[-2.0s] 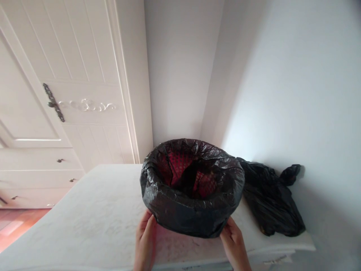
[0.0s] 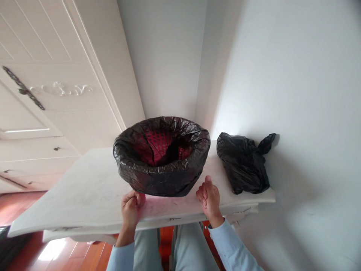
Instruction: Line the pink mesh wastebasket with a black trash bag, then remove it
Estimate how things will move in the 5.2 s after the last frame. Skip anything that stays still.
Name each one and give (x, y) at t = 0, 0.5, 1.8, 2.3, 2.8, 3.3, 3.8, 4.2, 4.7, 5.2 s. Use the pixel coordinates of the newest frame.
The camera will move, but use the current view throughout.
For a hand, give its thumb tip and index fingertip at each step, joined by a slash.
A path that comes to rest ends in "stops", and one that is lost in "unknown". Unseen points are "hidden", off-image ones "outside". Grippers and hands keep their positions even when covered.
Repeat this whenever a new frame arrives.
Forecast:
left hand: (140, 201)/(137, 205) (140, 200)/(137, 206) (141, 203)/(137, 210) (140, 202)/(137, 210) (140, 203)/(137, 211) (140, 202)/(137, 210) (141, 203)/(137, 211) (141, 202)/(138, 209) (126, 209)/(122, 199) (140, 198)/(145, 181)
right hand: (208, 177)/(206, 197) (204, 181)/(205, 203) (202, 181)/(202, 202) (202, 182)/(200, 203) (202, 184)/(199, 204) (200, 185)/(198, 205) (200, 184)/(198, 205) (200, 183)/(197, 204) (201, 187)/(197, 205) (177, 209)/(173, 199)

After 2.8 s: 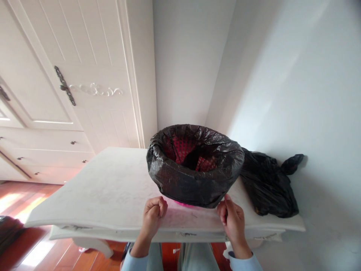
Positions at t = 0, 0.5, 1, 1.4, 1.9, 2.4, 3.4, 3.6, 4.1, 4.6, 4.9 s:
black trash bag: (195, 166) (195, 166) (195, 166) (195, 166) (195, 166) (195, 166) (195, 163) (196, 166) (196, 155) (196, 157) (199, 171)
left hand: (163, 208)/(158, 217) (163, 207)/(159, 216) (163, 209)/(158, 217) (163, 207)/(159, 215) (155, 213)/(153, 200) (184, 200)/(200, 182) (182, 181)/(193, 167) (185, 181)/(195, 168) (196, 191)/(194, 168) (183, 174)/(187, 162) (191, 209)/(185, 198)
right hand: (227, 196)/(223, 219) (225, 198)/(221, 221) (224, 197)/(221, 220) (224, 196)/(220, 218) (227, 200)/(221, 220) (213, 220)/(211, 207) (208, 199)/(203, 196) (216, 206)/(207, 202) (241, 160)/(228, 157) (244, 168)/(243, 150) (231, 202)/(239, 164)

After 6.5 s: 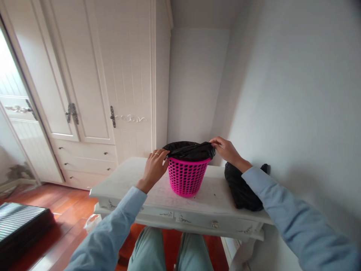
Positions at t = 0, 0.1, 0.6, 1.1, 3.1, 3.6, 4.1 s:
black trash bag: (190, 151) (189, 151) (189, 151) (188, 151) (190, 142) (189, 152) (193, 147)
left hand: (168, 158)/(170, 152) (165, 155)/(167, 153) (163, 140)/(165, 141) (162, 152)/(159, 149) (163, 130)/(161, 133) (212, 185)/(206, 168) (168, 162)/(168, 163)
right hand: (212, 144)/(209, 144) (211, 142)/(208, 142) (205, 147)/(202, 138) (219, 163)/(210, 154) (219, 127)/(219, 129) (222, 143)/(222, 143) (221, 145)/(222, 140)

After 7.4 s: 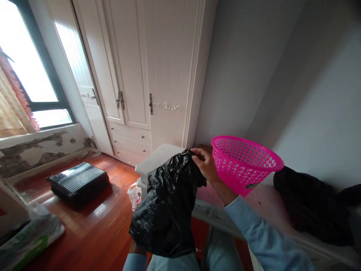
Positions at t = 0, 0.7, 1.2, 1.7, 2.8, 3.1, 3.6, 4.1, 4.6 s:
black trash bag: (168, 203) (162, 168) (171, 177) (174, 177) (180, 181) (179, 180) (177, 176) stops
right hand: (192, 157)/(190, 152) (199, 144)/(197, 140) (170, 162)/(171, 154) (181, 164)/(178, 161) (180, 151)/(179, 151) (179, 151)/(177, 151) (182, 149)/(180, 148) (183, 150)/(180, 148) (181, 151)/(180, 151)

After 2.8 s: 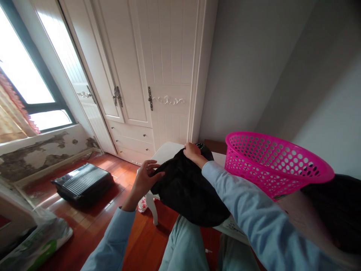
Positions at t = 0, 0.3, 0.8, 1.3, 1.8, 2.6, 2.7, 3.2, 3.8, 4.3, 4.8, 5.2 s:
black trash bag: (189, 188) (187, 187) (185, 181) (190, 182) (188, 183) (190, 182) (190, 181) (190, 181) (189, 181) (190, 194) (187, 186) (186, 173)
left hand: (164, 171)/(156, 164) (160, 164)/(160, 165) (160, 175)/(159, 164) (166, 168)/(173, 165) (166, 172)/(163, 158) (162, 182)/(165, 170) (162, 181)/(166, 171) (167, 173)/(169, 170) (152, 175)/(147, 167) (153, 182)/(153, 186) (151, 174)/(150, 175) (152, 187)/(146, 185)
right hand: (186, 151)/(184, 150) (185, 151)/(183, 151) (188, 148)/(186, 147) (189, 149)/(186, 147) (188, 151)/(186, 150) (188, 149)/(185, 147) (188, 149)/(186, 147) (189, 151)/(187, 147) (188, 151)/(189, 142) (184, 165)/(182, 158) (191, 181)/(187, 172) (195, 161)/(190, 156)

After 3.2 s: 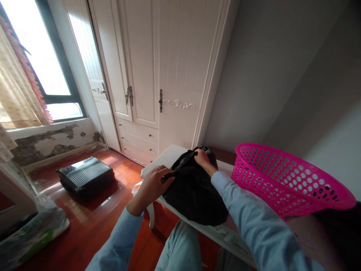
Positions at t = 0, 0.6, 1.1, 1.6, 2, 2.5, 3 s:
black trash bag: (194, 188) (193, 188) (194, 202) (191, 193) (190, 178) (186, 183) (185, 173)
left hand: (174, 177)/(176, 174) (159, 178)/(154, 168) (158, 184)/(157, 188) (156, 175)/(155, 177) (157, 189)/(150, 186) (198, 210)/(193, 192) (199, 198)/(196, 185)
right hand: (195, 156)/(193, 153) (195, 157)/(195, 147) (190, 170)/(189, 163) (195, 188)/(192, 178) (201, 168)/(196, 161) (193, 181)/(188, 174) (195, 194)/(188, 187)

